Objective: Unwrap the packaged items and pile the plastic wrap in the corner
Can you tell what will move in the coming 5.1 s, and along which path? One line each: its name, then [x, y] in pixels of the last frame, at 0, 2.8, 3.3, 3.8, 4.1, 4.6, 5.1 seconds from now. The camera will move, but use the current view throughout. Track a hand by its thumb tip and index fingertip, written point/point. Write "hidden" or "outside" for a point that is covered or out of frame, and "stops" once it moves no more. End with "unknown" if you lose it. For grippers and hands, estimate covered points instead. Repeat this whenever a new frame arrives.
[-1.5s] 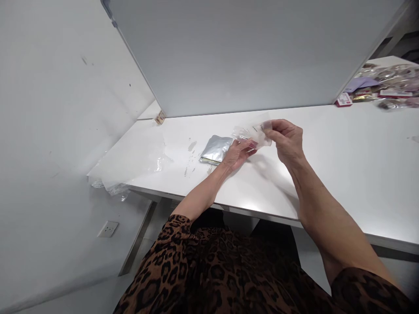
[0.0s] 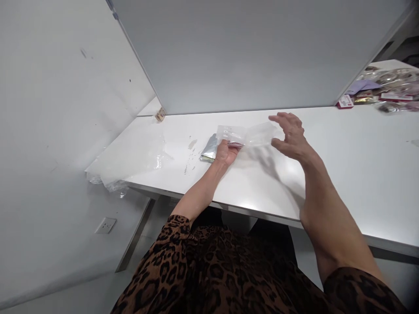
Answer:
clear plastic bag: [246, 135] [287, 128] [161, 131] [134, 157] stops
stack of red and white cards: [234, 144] [277, 168] [277, 168] [277, 168] [277, 168] [283, 165] [273, 163]
left hand: [233, 138]/[231, 135] [259, 136]/[261, 133] [129, 122]/[127, 115] [123, 156]/[102, 147] [173, 144]/[159, 130] [195, 144]/[187, 132] [195, 146]/[186, 134]
right hand: [267, 139]/[270, 120] [326, 104]/[302, 98] unknown

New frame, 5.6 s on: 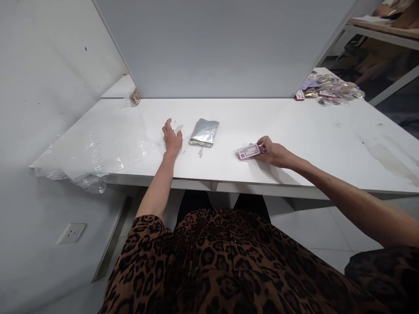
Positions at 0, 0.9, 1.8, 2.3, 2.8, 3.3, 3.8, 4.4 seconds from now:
stack of red and white cards: [249, 152] [242, 161] [249, 160] [257, 158] [286, 146] [329, 88] [299, 95] [300, 94]
left hand: [180, 132]/[171, 119] [238, 167]/[234, 158] [238, 163]/[239, 155] [245, 160]/[245, 149] [240, 160]/[243, 155] [220, 167]/[230, 158] [223, 164]/[229, 159] [201, 136]/[190, 131]
right hand: [253, 156]/[256, 146] [243, 166]/[245, 162] [257, 154]/[257, 165] [258, 161]/[258, 158] [282, 146]/[285, 150] [326, 90]/[328, 91] [303, 96]/[303, 93] [215, 133]/[218, 129]

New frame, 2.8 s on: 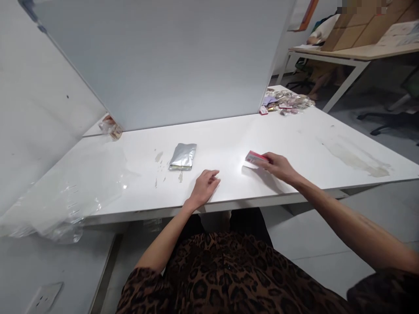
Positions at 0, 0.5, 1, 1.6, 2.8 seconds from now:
stack of red and white cards: [257, 160] [286, 103] [264, 111] stops
silver foil pouches: [183, 156] [183, 156] [183, 156] [185, 157] [250, 142]
left hand: [219, 180]/[221, 173] [202, 189]/[208, 180] [203, 186]/[208, 181] [181, 161]/[171, 157] [210, 153]/[207, 148]
right hand: [254, 161]/[260, 163] [284, 105]/[286, 106] [267, 112]/[267, 109] [194, 156]/[196, 152] [260, 146]/[264, 148]

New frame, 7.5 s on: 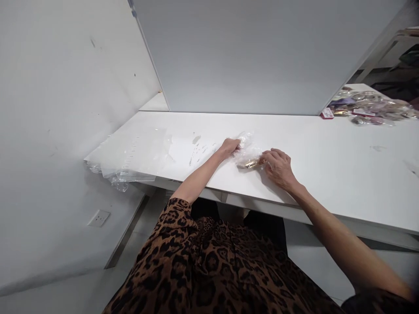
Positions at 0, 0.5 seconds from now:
left hand: [243, 143]/[239, 146] [238, 134]/[240, 135]
right hand: [268, 166]/[259, 161] [252, 133]/[257, 128]

